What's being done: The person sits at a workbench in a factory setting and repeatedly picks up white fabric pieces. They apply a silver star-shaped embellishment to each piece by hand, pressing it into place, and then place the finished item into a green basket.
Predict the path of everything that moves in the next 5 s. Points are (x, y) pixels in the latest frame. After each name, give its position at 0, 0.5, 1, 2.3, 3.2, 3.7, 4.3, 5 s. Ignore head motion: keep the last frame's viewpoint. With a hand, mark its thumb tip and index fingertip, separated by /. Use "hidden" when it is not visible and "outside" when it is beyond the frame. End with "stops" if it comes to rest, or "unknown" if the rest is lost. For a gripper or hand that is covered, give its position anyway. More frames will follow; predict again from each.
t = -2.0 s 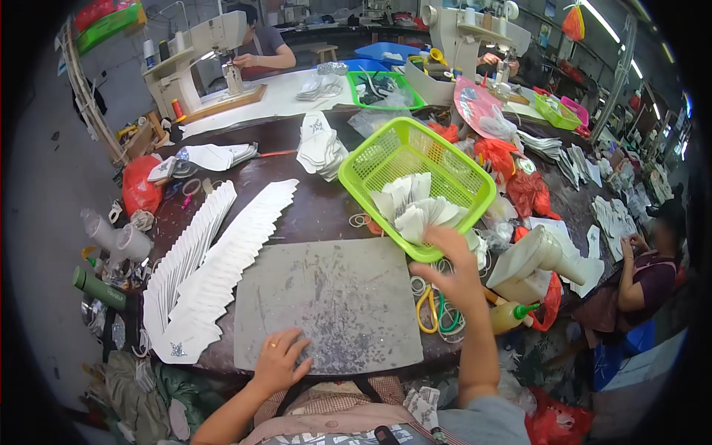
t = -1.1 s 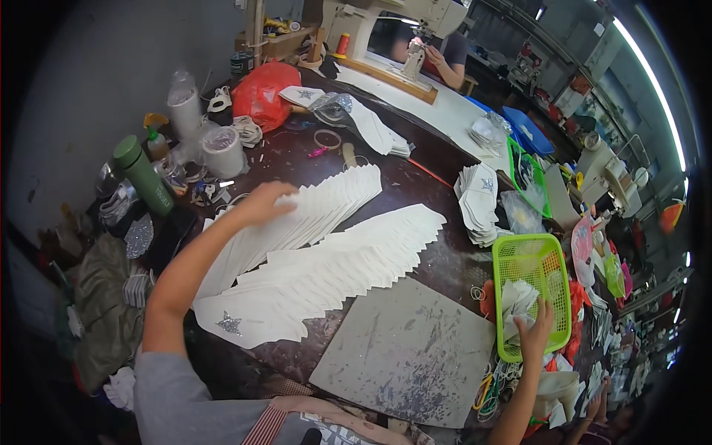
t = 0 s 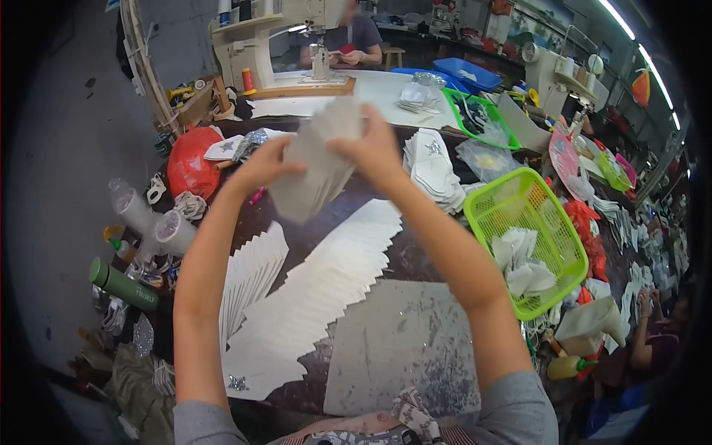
stack of plain white fabric pieces: (317, 161) (380, 352) (393, 354) (386, 342) (394, 323) (379, 323) stops
stack of white fabric pieces with stars: (365, 234) (365, 234) (357, 232) (532, 334) (522, 346) stops
silver glitter patch: hidden hidden hidden hidden (515, 280) (521, 306) (410, 397) (448, 406)
plain white fabric piece: hidden hidden hidden hidden hidden (345, 352) (345, 352) (332, 340)
left hand: (305, 172)/(309, 146) (387, 350)/(400, 322) (383, 348)/(399, 315) (379, 345)/(400, 292) (386, 348)/(404, 321) (427, 411)/(436, 390) (411, 398)/(414, 390) (378, 313)/(371, 299)
right hand: (329, 147)/(349, 110) (449, 327)/(472, 295) (311, 252)/(319, 230) (565, 336)/(563, 331) (517, 286)/(516, 271) (520, 334)/(525, 326) (421, 407)/(426, 407) (473, 393)/(467, 391)

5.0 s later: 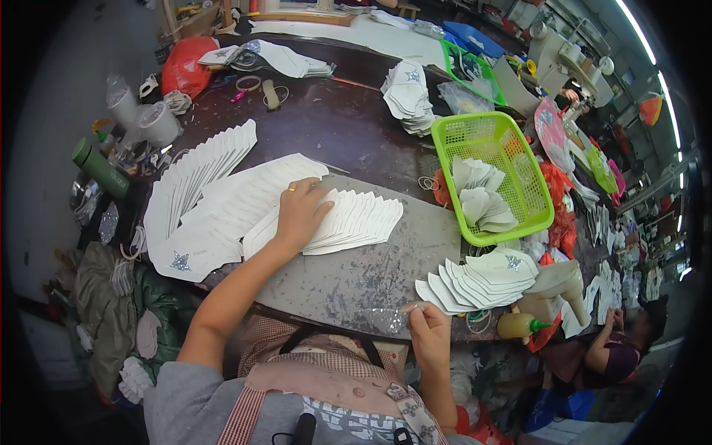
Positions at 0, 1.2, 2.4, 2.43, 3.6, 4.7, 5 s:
silver glitter patch: (384, 319) (348, 357) (344, 366) (345, 366) (344, 363) (323, 329) (316, 358)
plain white fabric piece: (278, 222) (318, 338) (361, 310) (361, 310) (365, 313) (294, 330) (292, 346)
left hand: (328, 202)/(323, 188) (342, 347)/(344, 340) (339, 370)/(341, 362) (339, 370)/(341, 362) (343, 354)/(337, 365) (300, 336)/(309, 294) (303, 341)/(306, 333)
right hand: (413, 311)/(407, 307) (357, 351)/(354, 328) (362, 376)/(360, 367) (360, 375)/(358, 367) (354, 365)/(350, 356) (432, 294)/(428, 280) (437, 287)/(440, 285)

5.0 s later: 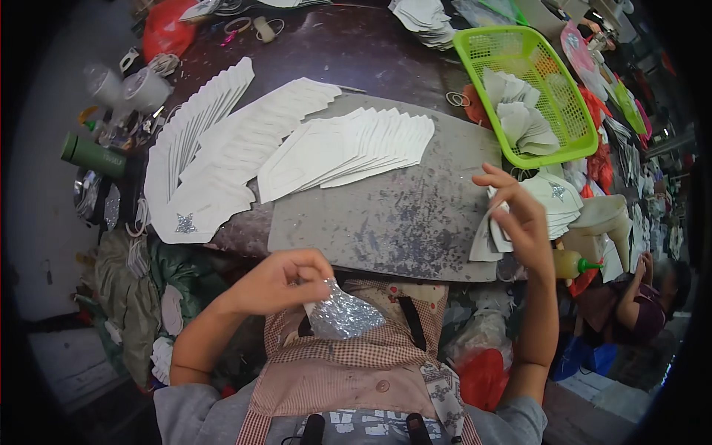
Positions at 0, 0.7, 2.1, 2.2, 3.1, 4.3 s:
silver glitter patch: (344, 316) (373, 343) (404, 288) (404, 289) (404, 314) (386, 317)
white fabric piece with silver star: (487, 237) (421, 264) (367, 230) (367, 230) (365, 251) (364, 260)
left hand: (326, 296)/(330, 285) (356, 336)/(358, 316) (367, 312)/(371, 294) (367, 317)/(372, 296) (372, 332)/(375, 297) (328, 168)/(326, 146)
right hand: (485, 216)/(489, 214) (382, 326)/(379, 316) (403, 318)/(408, 287) (399, 319)/(403, 291) (392, 320)/(400, 316) (392, 307)/(396, 309)

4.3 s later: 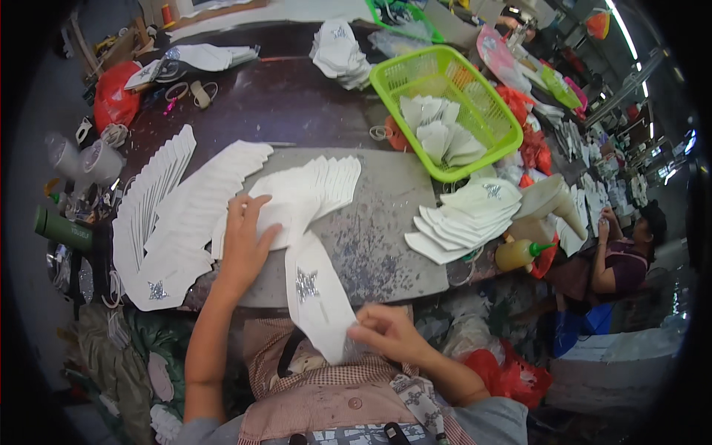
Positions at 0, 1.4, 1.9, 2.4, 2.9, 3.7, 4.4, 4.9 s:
silver glitter patch: (355, 345) (404, 86) stops
white fabric piece with silver star: (317, 298) (438, 83) stops
silver glitter patch: hidden hidden (438, 142) (438, 181) (331, 280) (371, 261) (362, 281) (346, 342)
plain white fabric piece: hidden hidden hidden hidden hidden (252, 224) (254, 224) (302, 332)
plain white fabric piece: hidden (274, 225) (277, 226) (255, 240) (255, 240) (253, 244) (270, 240) (270, 240)
left hand: (272, 223)/(266, 204) (292, 215)/(286, 198) (281, 212)/(284, 192) (357, 282)/(363, 248) (322, 294)/(326, 270) (301, 234)/(300, 208) (262, 216)/(262, 212) (322, 331)/(320, 324)
right hand: (353, 334)/(359, 335) (367, 268)/(363, 260) (438, 142)/(433, 134) (432, 209)/(438, 205) (340, 279)/(346, 271) (394, 242)/(389, 251) (391, 256)/(382, 268) (356, 331)/(345, 307)

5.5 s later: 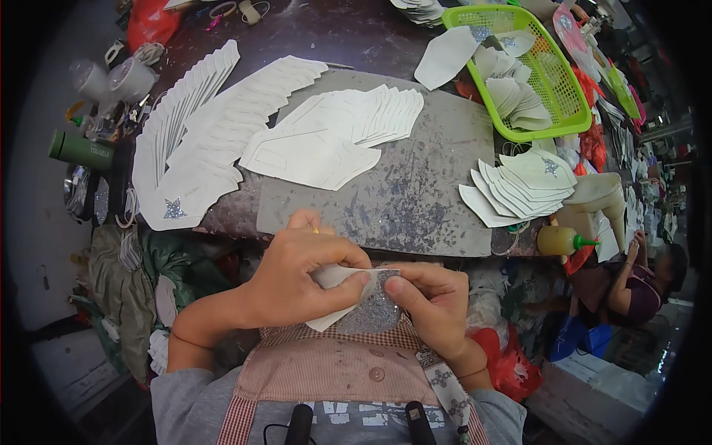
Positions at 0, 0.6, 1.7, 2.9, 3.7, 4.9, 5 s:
silver glitter patch: (373, 306) (429, 311) (374, 322) (370, 286) (368, 283) (369, 286) (378, 287)
plain white fabric piece: (336, 289) (333, 302) (339, 305) (383, 216) (381, 215) (385, 214) (398, 218)
left hand: (360, 281)/(359, 273) (350, 295)/(352, 290) (366, 302)/(369, 299) (366, 290)/(366, 287) (362, 281)/(357, 286) (366, 268)/(369, 274) (377, 268)/(375, 274)
right hand: (389, 285)/(379, 268) (460, 283)/(454, 260) (383, 313)/(377, 284) (393, 294)/(390, 289) (385, 290)/(380, 274) (381, 281)/(377, 270) (389, 286)/(388, 273)

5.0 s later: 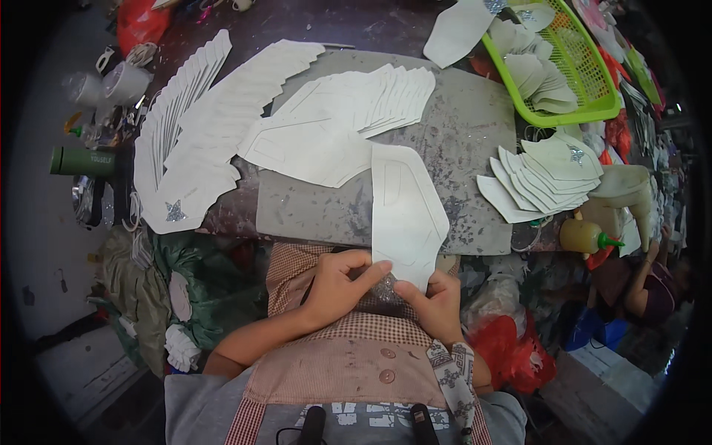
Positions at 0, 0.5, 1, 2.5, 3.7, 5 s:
silver glitter patch: (386, 289) (459, 295) (505, 341) (381, 317) (442, 294) (417, 315)
plain white fabric piece: (408, 214) (458, 223) (515, 298) hidden hidden hidden
white fabric piece with silver star: hidden (507, 206) (507, 206) (450, 245) (411, 209) (404, 238)
plain white fabric piece: (306, 151) (323, 147) (310, 163) (294, 133) stops
left hand: (385, 269)/(383, 275) (381, 178)/(406, 146) (301, 142)/(315, 124) (383, 303)/(387, 268) (395, 298)/(404, 278) (415, 307)/(412, 267)
right hand: (398, 288)/(398, 272) (468, 298)/(471, 277) (512, 351)/(520, 316) (414, 285)/(415, 278) (421, 306)/(429, 290) (426, 311)/(431, 306)

